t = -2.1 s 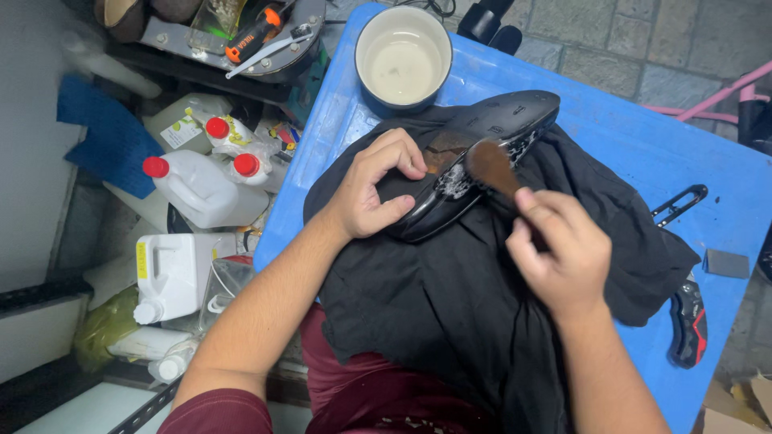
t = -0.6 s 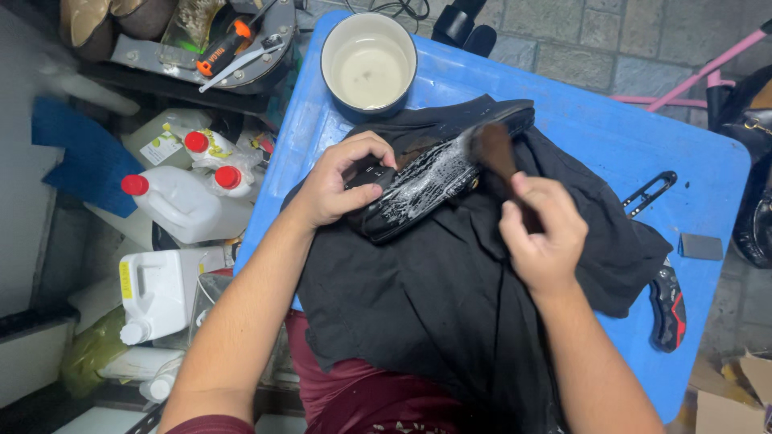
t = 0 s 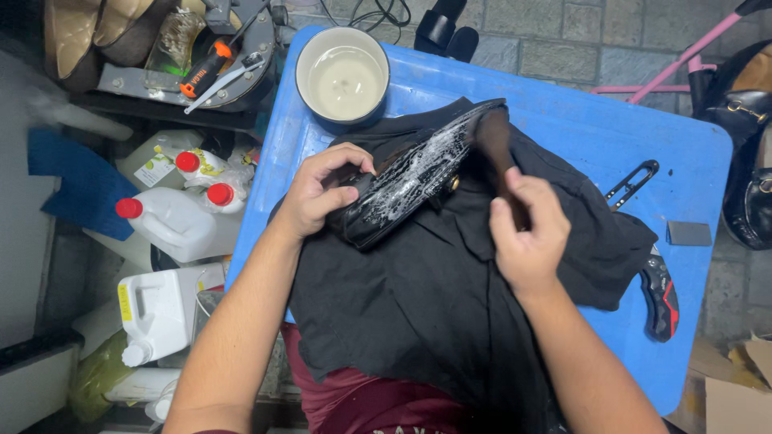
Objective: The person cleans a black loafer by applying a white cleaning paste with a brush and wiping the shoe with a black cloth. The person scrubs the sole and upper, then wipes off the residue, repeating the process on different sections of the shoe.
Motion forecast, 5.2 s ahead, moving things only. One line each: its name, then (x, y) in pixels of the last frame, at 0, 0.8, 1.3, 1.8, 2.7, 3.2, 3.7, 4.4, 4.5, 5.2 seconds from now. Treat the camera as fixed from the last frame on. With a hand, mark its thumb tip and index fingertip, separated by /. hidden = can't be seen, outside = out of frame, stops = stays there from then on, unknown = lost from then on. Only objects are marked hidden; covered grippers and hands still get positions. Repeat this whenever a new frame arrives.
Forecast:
black leather loafer: (414, 174) (408, 177) (394, 183) (391, 183) (370, 204) (366, 198) (380, 181) (390, 181) (392, 183) (400, 182)
wooden-handled shoe brush: (503, 165) (429, 220) (417, 230) (436, 225) (363, 97) (389, 99) (475, 185) (456, 199) (461, 194) (531, 159)
left hand: (354, 199)/(366, 173) (303, 184)/(367, 185) (288, 182)/(363, 184) (282, 180)/(358, 184) (281, 181)/(353, 184) (280, 174)/(351, 181) (281, 173)/(349, 178) (304, 173)/(355, 178) (305, 176)/(353, 178) (318, 187)/(355, 181)
right hand: (502, 200)/(515, 183) (443, 247)/(439, 228) (425, 251)/(419, 233) (448, 248)/(445, 233) (383, 122)/(370, 89) (416, 133)/(402, 94) (472, 221)/(474, 194) (475, 214)/(480, 194) (471, 215)/(476, 192) (520, 191)/(530, 172)

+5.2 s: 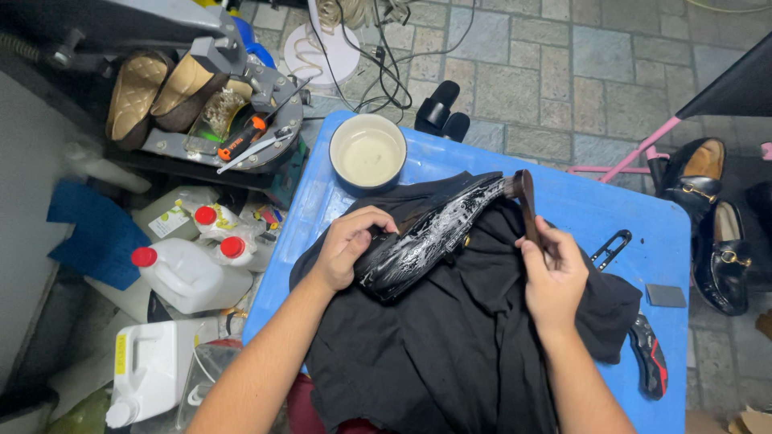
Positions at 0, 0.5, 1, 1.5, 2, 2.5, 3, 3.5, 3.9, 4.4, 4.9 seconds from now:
black leather loafer: (432, 234) (433, 234) (438, 222) (432, 226) (433, 222) (432, 221) (430, 206) (433, 215) (441, 230) (440, 221) (437, 229)
wooden-handled shoe brush: (531, 221) (527, 223) (449, 261) (482, 239) (439, 274) (410, 294) (410, 293) (493, 240) (507, 249) (461, 260) (479, 253)
left hand: (367, 234)/(388, 233) (368, 230)/(390, 231) (365, 218)/(384, 212) (361, 211)/(376, 222) (345, 197)/(370, 217) (339, 197)/(398, 210) (331, 188)/(400, 207) (337, 192)/(403, 212) (361, 215)/(408, 226) (372, 211)/(403, 224) (364, 205)/(400, 222)
right hand: (523, 247)/(530, 232) (515, 246)/(525, 224) (469, 281)/(469, 259) (489, 268)/(490, 247) (447, 298)/(445, 281) (438, 303)/(429, 285) (440, 310)/(431, 291) (491, 263)/(494, 247) (498, 266)/(499, 247) (478, 279)/(477, 261) (493, 268)/(500, 251)

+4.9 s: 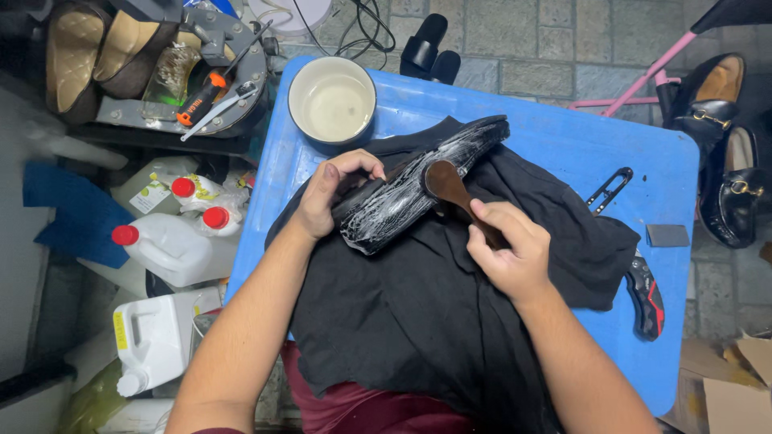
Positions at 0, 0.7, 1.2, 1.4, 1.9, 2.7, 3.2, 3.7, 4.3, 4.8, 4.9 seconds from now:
black leather loafer: (416, 184) (417, 184) (420, 185) (417, 183) (422, 179) (426, 177) (438, 203) (443, 214) (429, 214) (416, 222) (422, 214)
wooden-handled shoe brush: (468, 206) (509, 172) (527, 170) (508, 174) (528, 160) (470, 230) (476, 286) stops
black cloth: (432, 283) (432, 283) (432, 283) (432, 283) (432, 283) (432, 283) (432, 283) (448, 296) (423, 294) stops
left hand: (326, 165)/(378, 179) (329, 164)/(377, 178) (334, 167)/(378, 180) (341, 170)/(376, 179) (374, 186)/(377, 181) (366, 192)/(377, 183) (369, 209)/(382, 198) (381, 236)/(396, 206) (382, 223)/(388, 202) stops
right hand: (486, 220)/(493, 202) (509, 197)/(522, 178) (533, 188)/(529, 171) (513, 200)/(521, 180) (524, 186)/(529, 165) (490, 254)/(492, 220) (586, 266)/(621, 240) (699, 260)/(680, 246) (490, 210)/(486, 166) (467, 253)/(454, 208) (497, 227)/(497, 177)

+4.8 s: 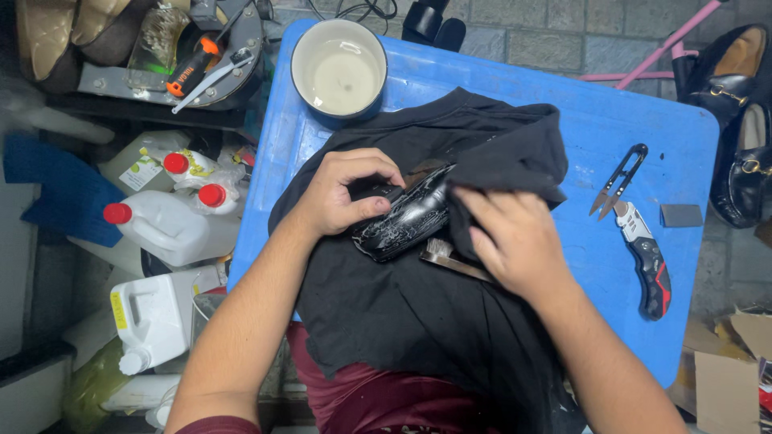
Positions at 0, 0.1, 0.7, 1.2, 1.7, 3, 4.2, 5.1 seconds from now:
black leather loafer: (425, 205) (431, 196) (427, 206) (432, 199) (418, 203) (438, 138) (445, 152) (446, 133)
left hand: (391, 207)/(396, 183) (390, 204)/(395, 184) (396, 200)/(400, 185) (395, 207)/(400, 184) (401, 216)/(402, 190) (429, 222)/(413, 177) (383, 191)/(393, 173) (375, 162)/(383, 168)
right hand: (475, 236)/(463, 189) (509, 210)/(512, 157) (476, 253)/(475, 198) (488, 223)/(507, 169) (449, 211)/(441, 180) (451, 203)/(442, 171) (467, 233)/(467, 182) (434, 227)/(418, 194)

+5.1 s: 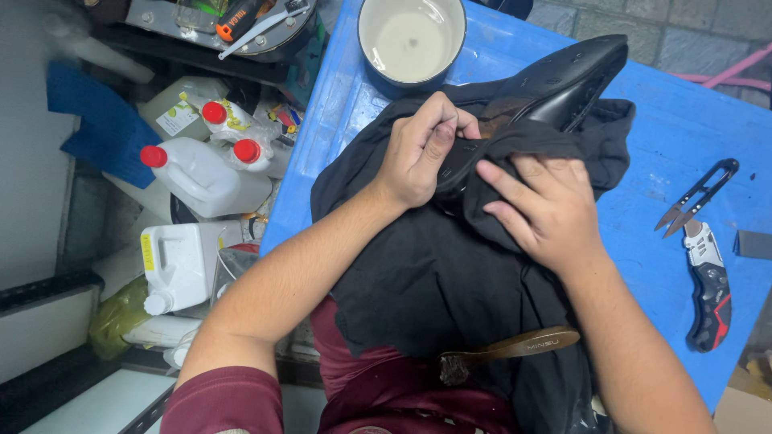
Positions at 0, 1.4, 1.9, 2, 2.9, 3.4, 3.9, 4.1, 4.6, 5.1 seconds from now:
black leather loafer: (531, 106) (538, 118) (541, 111) (540, 111) (532, 118) (533, 127) (542, 129) (537, 129) (536, 139) (533, 141)
left hand: (450, 126)/(450, 137) (473, 150)/(473, 133) (477, 162)/(480, 137) (476, 161)/(480, 136) (470, 152)/(475, 136) (471, 155)/(475, 133) (484, 193)/(489, 151) (484, 191)/(488, 149) (476, 184)/(481, 149) (469, 183)/(479, 151)
right hand: (489, 208)/(481, 170) (483, 224)/(476, 205) (493, 218)/(491, 189) (499, 209)/(498, 181) (492, 208)/(492, 183) (518, 238)/(531, 233) (534, 207)/(539, 197) (512, 203)/(511, 193) (557, 182)/(564, 175) (562, 213)/(590, 178)

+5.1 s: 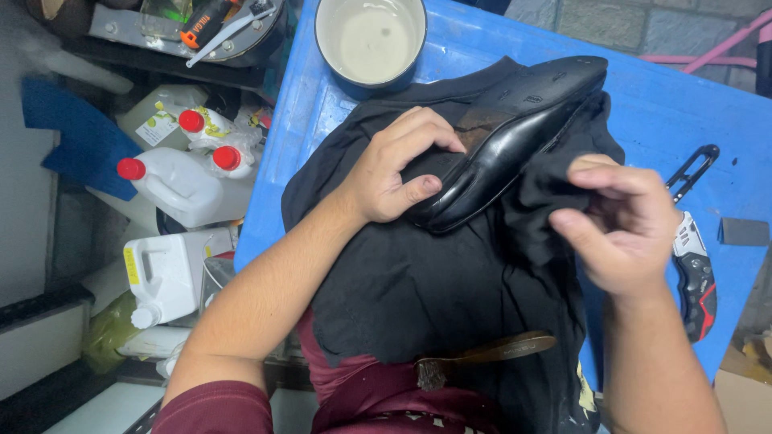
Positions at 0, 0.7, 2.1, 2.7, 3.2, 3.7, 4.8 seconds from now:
black leather loafer: (507, 139) (500, 125) (493, 142) (477, 152) (482, 107) (494, 142) (467, 180)
wooden-handled shoe brush: (486, 352) (486, 352) (486, 352) (486, 352) (486, 352) (464, 352) (421, 33)
left hand: (441, 187)/(453, 150) (443, 204)/(457, 156) (433, 202)/(444, 155) (399, 151)/(432, 139) (400, 110)/(437, 94) (453, 218)/(462, 156) (414, 245)/(468, 175)
right hand: (540, 212)/(567, 175) (487, 196)/(512, 143) (507, 185)/(535, 133) (563, 148)/(583, 103) (632, 160)/(631, 145) (483, 360)/(473, 335) (460, 62)/(448, 33)

